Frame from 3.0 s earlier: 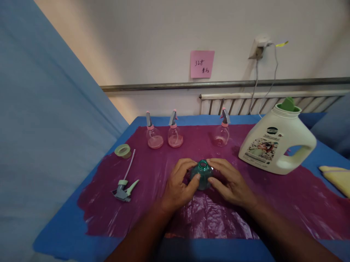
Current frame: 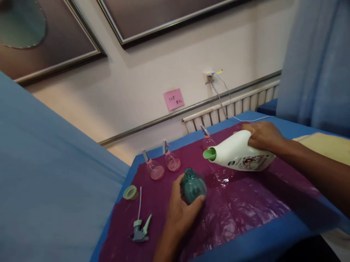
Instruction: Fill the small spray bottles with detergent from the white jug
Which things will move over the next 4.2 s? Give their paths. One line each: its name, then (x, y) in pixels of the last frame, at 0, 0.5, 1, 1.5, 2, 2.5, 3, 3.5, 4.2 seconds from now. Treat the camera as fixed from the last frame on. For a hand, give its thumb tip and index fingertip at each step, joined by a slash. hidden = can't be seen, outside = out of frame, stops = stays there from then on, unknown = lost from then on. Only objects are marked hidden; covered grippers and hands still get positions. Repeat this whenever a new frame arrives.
teal translucent spray bottle: (193, 187) (187, 180) (187, 176) (187, 176) (188, 176) (189, 173) (189, 175) stops
white detergent jug: (242, 154) (241, 154) (238, 156) stops
left hand: (199, 196)/(185, 175) (192, 189)/(181, 168) (190, 187)/(184, 168) (187, 186)/(186, 165) (185, 186)/(188, 165) (185, 185)/(190, 164) (185, 186)/(190, 167) stops
right hand: (243, 135)/(245, 136) (239, 136)/(242, 137) (236, 140)/(237, 139) (237, 140)/(238, 140) (235, 141)/(236, 141) stops

